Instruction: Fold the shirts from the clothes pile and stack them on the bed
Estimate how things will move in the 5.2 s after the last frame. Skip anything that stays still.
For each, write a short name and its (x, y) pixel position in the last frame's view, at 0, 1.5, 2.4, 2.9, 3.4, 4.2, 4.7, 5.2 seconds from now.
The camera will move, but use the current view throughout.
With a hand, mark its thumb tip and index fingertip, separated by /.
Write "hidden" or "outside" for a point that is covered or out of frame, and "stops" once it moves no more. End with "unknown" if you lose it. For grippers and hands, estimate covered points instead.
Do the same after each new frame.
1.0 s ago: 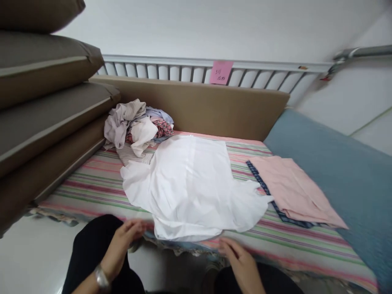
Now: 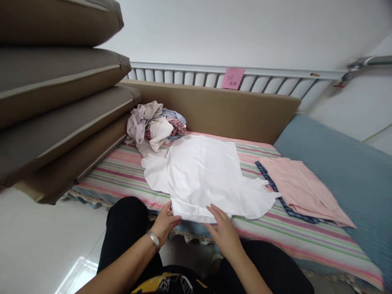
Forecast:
white shirt: (203, 178) (206, 167) (205, 167) (207, 166) (206, 167) (205, 178) stops
left hand: (182, 216)/(175, 201) (181, 176)/(181, 173) (194, 188)/(196, 189) (194, 174)/(196, 166) (185, 177)/(189, 177) (180, 205)/(175, 205) (169, 205)/(170, 199) (170, 195)/(171, 199)
right hand: (210, 221)/(207, 209) (220, 205)/(208, 193) (227, 192)/(224, 193) (225, 197)/(221, 197) (229, 205)/(222, 204) (222, 215)/(224, 214) (231, 223)/(230, 225) (214, 224)/(210, 215)

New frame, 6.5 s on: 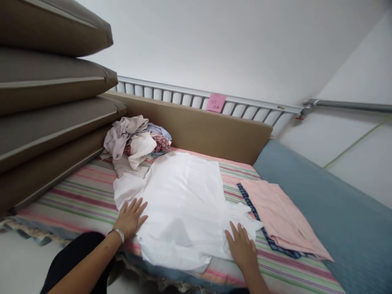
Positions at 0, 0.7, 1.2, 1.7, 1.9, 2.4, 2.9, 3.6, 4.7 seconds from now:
white shirt: (184, 209) (184, 209) (183, 207) (183, 205) (172, 197) (169, 197) (168, 198) (170, 209) (170, 205)
left hand: (145, 216)/(147, 204) (170, 212)/(174, 201) (168, 212)/(172, 201) (176, 197)/(181, 198) (171, 191)/(177, 190) (173, 191)/(167, 198) (173, 191)/(169, 198) (167, 197)/(164, 198) (170, 203)/(170, 199)
right hand: (226, 234)/(230, 223) (183, 208)/(184, 198) unknown

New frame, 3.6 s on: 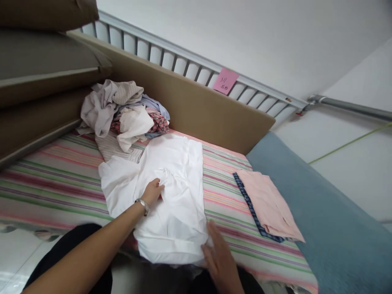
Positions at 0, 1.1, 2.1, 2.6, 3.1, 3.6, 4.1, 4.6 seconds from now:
left hand: (165, 187)/(161, 187) (169, 194)/(168, 189) unknown
right hand: (206, 248)/(207, 229) (214, 249)/(208, 242) (195, 160)/(198, 156) (189, 149)/(193, 146) (196, 191)/(198, 183) (183, 220)/(187, 204) (185, 219)/(187, 204) (186, 218)/(187, 204)

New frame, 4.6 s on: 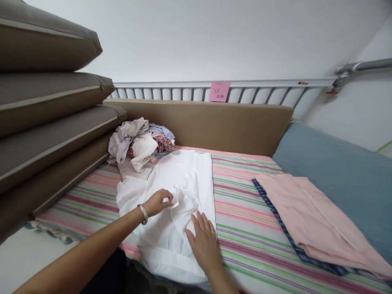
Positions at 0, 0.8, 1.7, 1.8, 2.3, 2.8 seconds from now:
left hand: (174, 202)/(172, 202) (197, 173)/(196, 171) (206, 179)/(204, 180) (205, 182)/(204, 184) (205, 180)/(204, 181) (212, 201)/(207, 189)
right hand: (188, 230)/(192, 215) (207, 219)/(211, 208) (215, 225)/(210, 215) (215, 226)/(209, 216) (213, 226)/(209, 217) (204, 231)/(204, 215)

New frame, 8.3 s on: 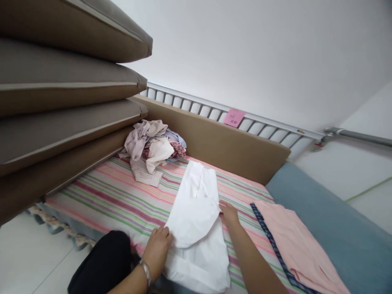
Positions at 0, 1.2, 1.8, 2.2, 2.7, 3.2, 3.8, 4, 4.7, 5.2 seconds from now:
white shirt: (197, 222) (193, 217) (194, 219) (197, 214) (200, 203) (199, 203) (199, 205) (203, 203) (198, 223) (199, 228)
left hand: (169, 241)/(173, 243) (175, 226)/(176, 217) (170, 226)/(177, 218) (172, 219)/(174, 209) (205, 197)/(205, 188) (205, 197)/(206, 190) (205, 197)/(206, 191) (205, 197)/(206, 191) (190, 206)/(193, 205) (187, 229)/(184, 224)
right hand: (218, 200)/(219, 198) (190, 184)/(193, 182) (187, 199)/(190, 192) (185, 200)/(188, 191) (208, 178)/(209, 175) (200, 170)/(204, 166) (202, 167)/(204, 166) (204, 165)/(205, 164) (212, 210)/(211, 211) (206, 248)/(204, 249)

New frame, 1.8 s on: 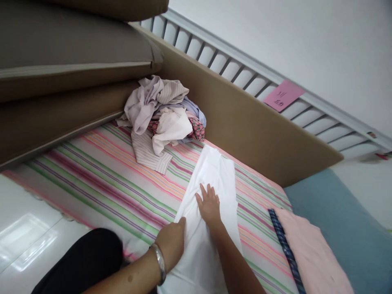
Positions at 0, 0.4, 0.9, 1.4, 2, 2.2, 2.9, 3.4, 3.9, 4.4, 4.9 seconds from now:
white shirt: (205, 225) (212, 222) (214, 204) (207, 195) (208, 199) (213, 198) (219, 246) (220, 255) (209, 251) (202, 266) (200, 243)
left hand: (175, 232)/(183, 219) (179, 226)/(182, 210) (222, 198)/(223, 186) (221, 196)/(222, 186) (220, 196)/(222, 188) (221, 196)/(222, 188) (214, 227)/(214, 218) (210, 270)/(200, 249) (172, 271)/(169, 271) (177, 219)/(174, 208) (196, 189)/(193, 183)
right hand: (197, 194)/(201, 184) (195, 194)/(199, 184) (228, 173)/(229, 168) (214, 156)/(219, 152) (218, 155)/(220, 153) (222, 153)/(222, 151) (247, 237)/(243, 237) outside outside (252, 276)/(247, 263) (240, 223)/(230, 223)

